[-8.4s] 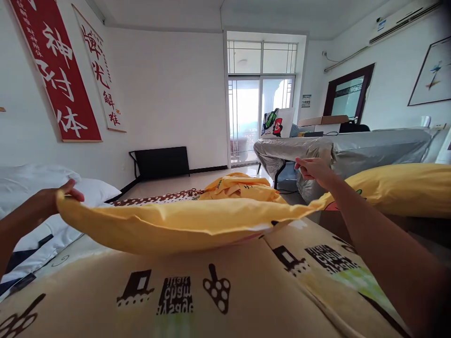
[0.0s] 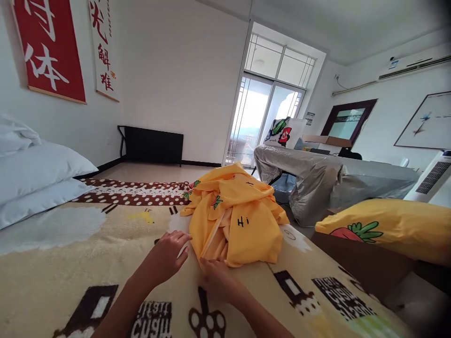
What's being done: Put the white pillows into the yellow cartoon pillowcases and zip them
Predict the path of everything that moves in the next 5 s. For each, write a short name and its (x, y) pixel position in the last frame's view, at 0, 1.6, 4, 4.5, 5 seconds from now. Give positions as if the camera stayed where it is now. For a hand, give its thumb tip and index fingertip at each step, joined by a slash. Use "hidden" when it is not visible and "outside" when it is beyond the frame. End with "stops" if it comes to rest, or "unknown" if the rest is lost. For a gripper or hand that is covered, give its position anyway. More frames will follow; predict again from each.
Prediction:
yellow cartoon pillowcase: (236, 230) (235, 238) (76, 287) (155, 278) (211, 333)
left hand: (187, 246)/(193, 243) (201, 264)/(209, 254) unknown
right hand: (203, 280)/(200, 271) (201, 279)/(197, 276) (169, 239)/(173, 234) (278, 193)/(273, 199) unknown

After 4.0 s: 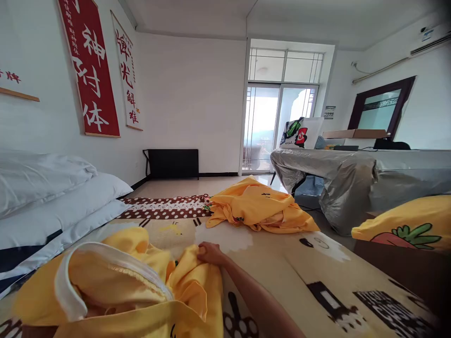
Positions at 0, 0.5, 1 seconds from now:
yellow cartoon pillowcase: (130, 286) (191, 273) (241, 320)
right hand: (197, 248)/(199, 243) (294, 198)/(291, 204) unknown

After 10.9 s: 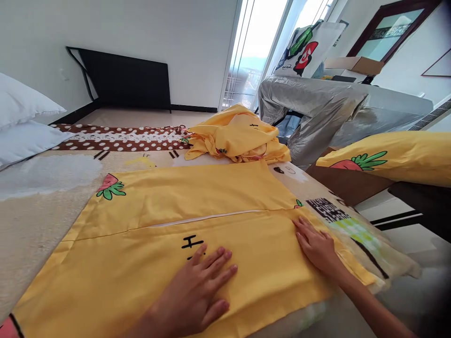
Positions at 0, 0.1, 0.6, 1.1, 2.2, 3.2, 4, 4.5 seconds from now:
yellow cartoon pillowcase: (197, 239) (197, 239) (199, 236) (200, 237) (208, 232) (204, 230) (204, 226) (200, 224)
left hand: (227, 305)/(238, 269) (228, 309)/(240, 269) (232, 325)/(238, 262) (228, 319)/(237, 266) unknown
right hand: (295, 232)/(289, 221) (280, 238)/(273, 223) (212, 272)/(205, 242) (257, 248)/(253, 224) (263, 222)/(258, 204) (257, 177)/(256, 173) (164, 190)/(164, 184) (240, 173)/(239, 168)

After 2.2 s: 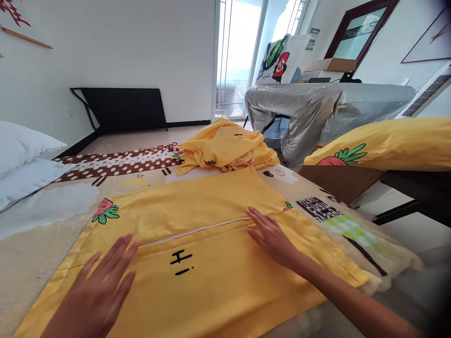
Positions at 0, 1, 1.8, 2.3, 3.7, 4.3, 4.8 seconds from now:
yellow cartoon pillowcase: (196, 246) (196, 244) (197, 240) (193, 238) (193, 239) (202, 238) (205, 238)
right hand: (247, 229)/(243, 212) (246, 184)/(245, 180) (154, 208)/(155, 203) (228, 182)/(228, 177) (228, 197)/(224, 190) (248, 190)/(243, 188) (249, 190)/(244, 188)

